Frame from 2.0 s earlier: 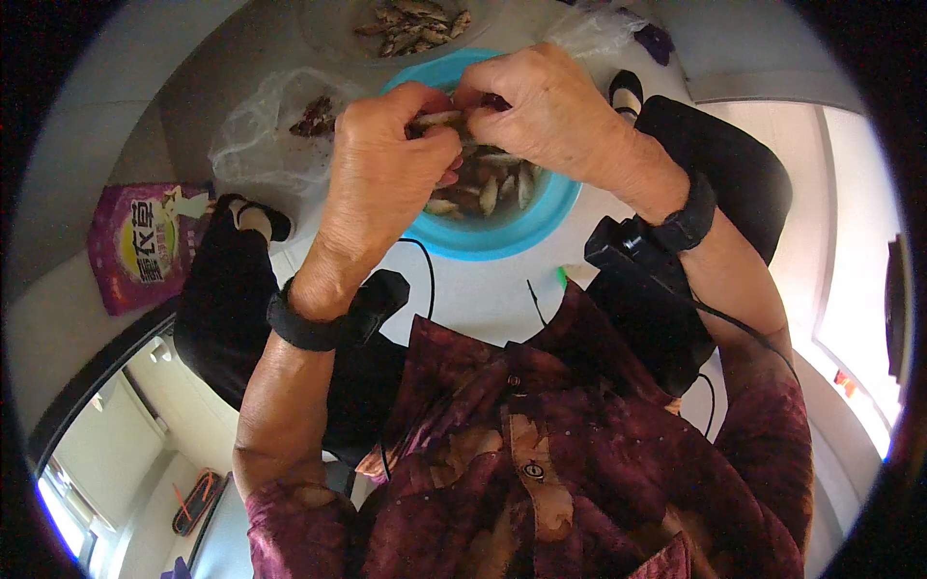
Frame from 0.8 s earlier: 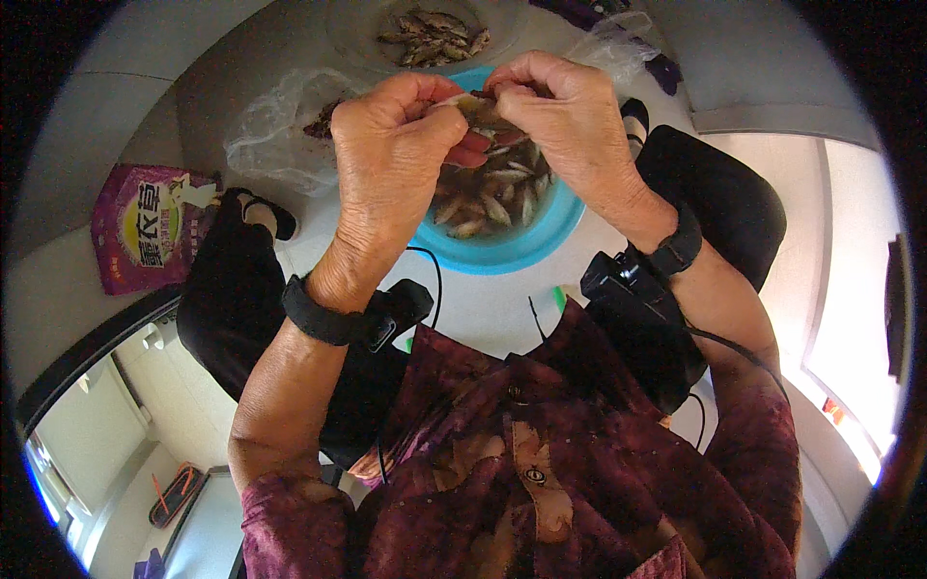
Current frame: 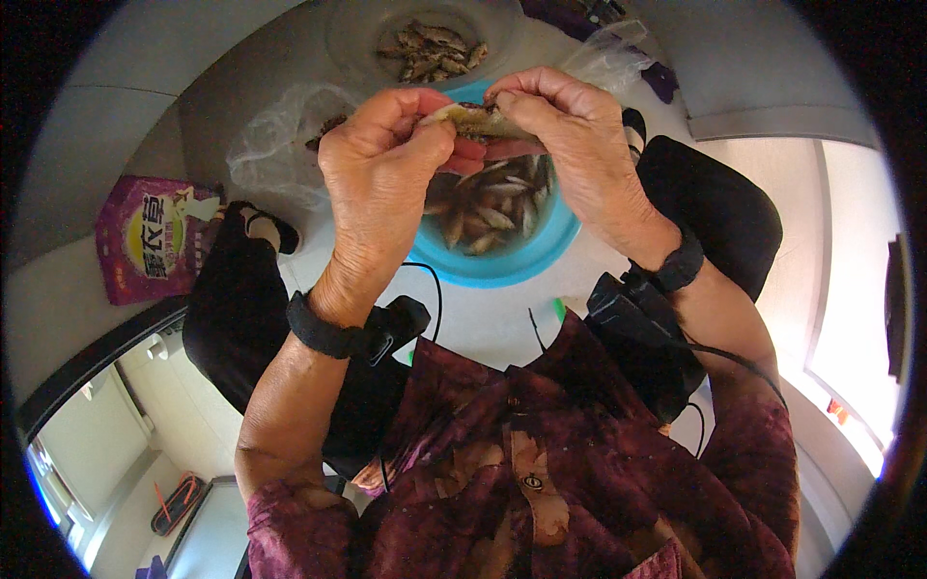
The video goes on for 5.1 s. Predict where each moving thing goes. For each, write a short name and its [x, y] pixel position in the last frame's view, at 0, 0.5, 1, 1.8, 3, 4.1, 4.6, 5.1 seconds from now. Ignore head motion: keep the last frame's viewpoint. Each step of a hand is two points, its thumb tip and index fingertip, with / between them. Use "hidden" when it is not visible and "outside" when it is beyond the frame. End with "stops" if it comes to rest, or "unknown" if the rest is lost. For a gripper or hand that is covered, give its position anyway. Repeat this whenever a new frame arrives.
small silvery fish: [474, 120] [472, 111] [476, 124] [473, 130] [468, 137] [482, 140] stops
left hand: [441, 120]/[454, 108] [445, 118]/[453, 101] [459, 127]/[465, 113] [456, 133]/[466, 128] [457, 140]/[464, 131] [471, 140]/[469, 129] [460, 135]/[466, 136] [461, 137]/[468, 132]
right hand: [506, 98]/[492, 98] [495, 120]/[488, 110] [497, 124]/[492, 123] [489, 130]/[482, 130] [482, 137]/[476, 134] [487, 115]/[476, 117] [486, 113]/[474, 120] [485, 112]/[489, 107]

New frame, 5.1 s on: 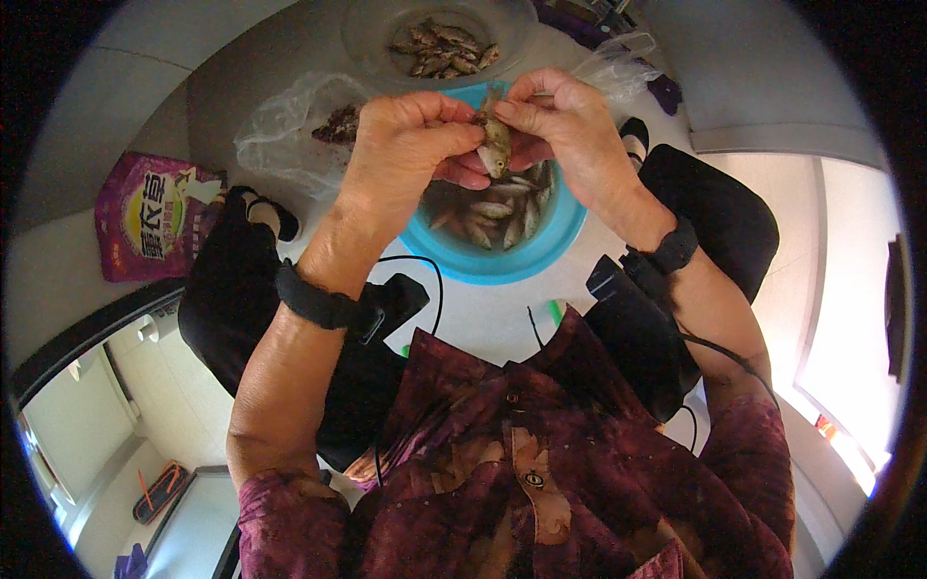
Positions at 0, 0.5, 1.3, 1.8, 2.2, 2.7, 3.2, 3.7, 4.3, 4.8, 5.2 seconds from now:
small silvery fish: [495, 135] [482, 130] [483, 97] [492, 89] [494, 88] [502, 98] [501, 103] stops
left hand: [476, 125]/[483, 122] [459, 120]/[464, 117] [461, 114]/[451, 79] [464, 106]/[461, 78] [469, 103]/[473, 64] [473, 105]/[476, 88] [486, 117]/[486, 89] [488, 121]/[493, 93] [482, 125]/[485, 103] [478, 122]/[482, 104] [476, 128]/[484, 109]
right hand: [501, 103]/[504, 100] [480, 154]/[470, 113] [518, 87]/[487, 79] [518, 90]/[514, 77] [516, 90]/[503, 80] [515, 92]/[500, 86] [523, 91]/[505, 84] [528, 88]/[506, 86] [525, 91]/[502, 93] stops

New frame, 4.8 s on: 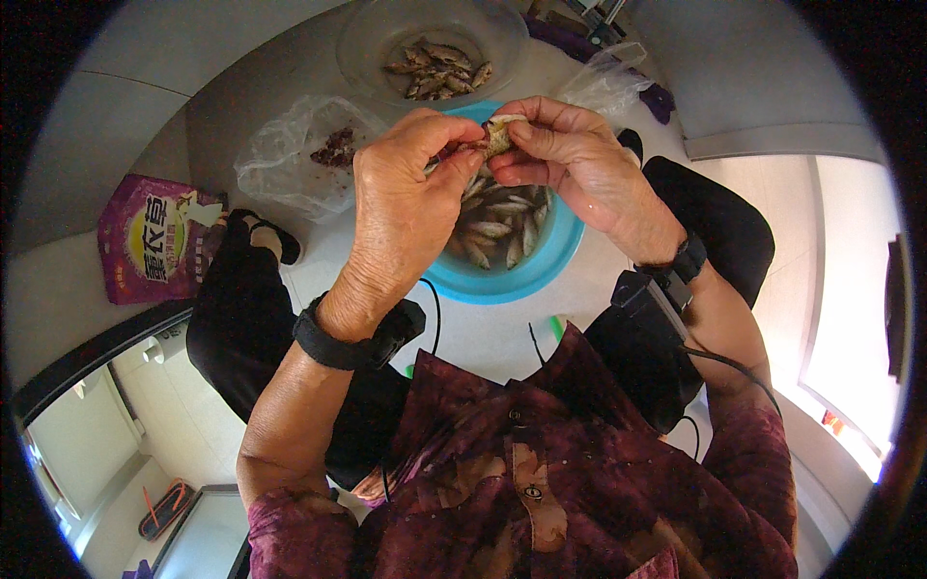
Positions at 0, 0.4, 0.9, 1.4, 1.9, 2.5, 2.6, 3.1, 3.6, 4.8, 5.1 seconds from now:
small silvery fish: [497, 136] [496, 138] [494, 141] [498, 144] [500, 150] [499, 153] [498, 155] [496, 159] [489, 138] [487, 144] [486, 146]
left hand: [473, 152]/[476, 134] [471, 157]/[479, 139] [471, 158]/[476, 135] [473, 164]/[485, 132] [481, 168]/[491, 136] [489, 173]/[496, 140] [491, 173]/[496, 141] [499, 183]/[497, 148] [482, 165]/[476, 117] [481, 173]/[478, 138] [487, 176]/[487, 136]

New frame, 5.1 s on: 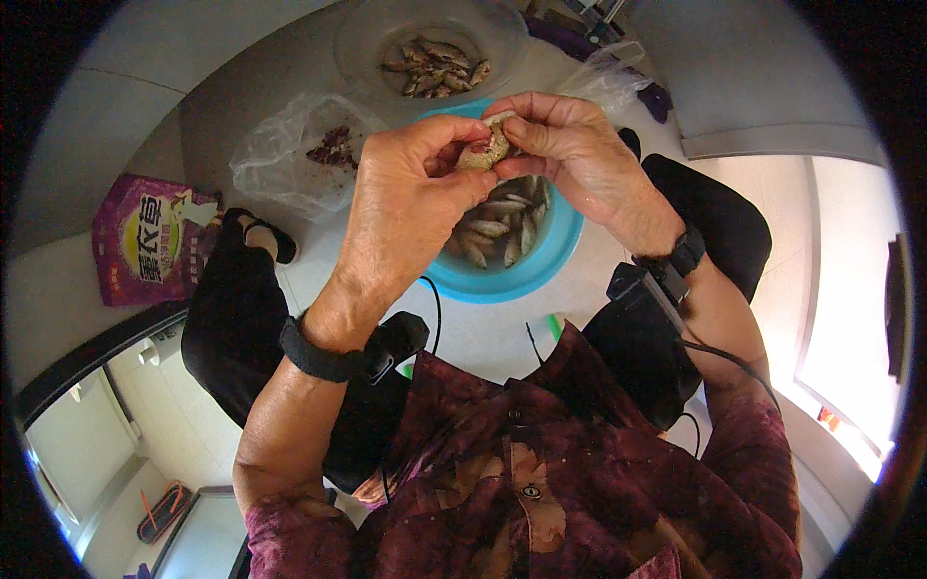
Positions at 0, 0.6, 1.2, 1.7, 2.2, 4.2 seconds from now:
left hand: [492, 176]/[492, 137] [492, 185]/[489, 163] [478, 182]/[476, 169] [469, 178]/[459, 168] [473, 168]/[455, 159] [464, 137]/[473, 133]
right hand: [510, 116]/[487, 117] [505, 127]/[486, 129] [498, 134]/[480, 135] [495, 128]/[476, 129] [502, 119]/[483, 115] [526, 110]/[509, 101]

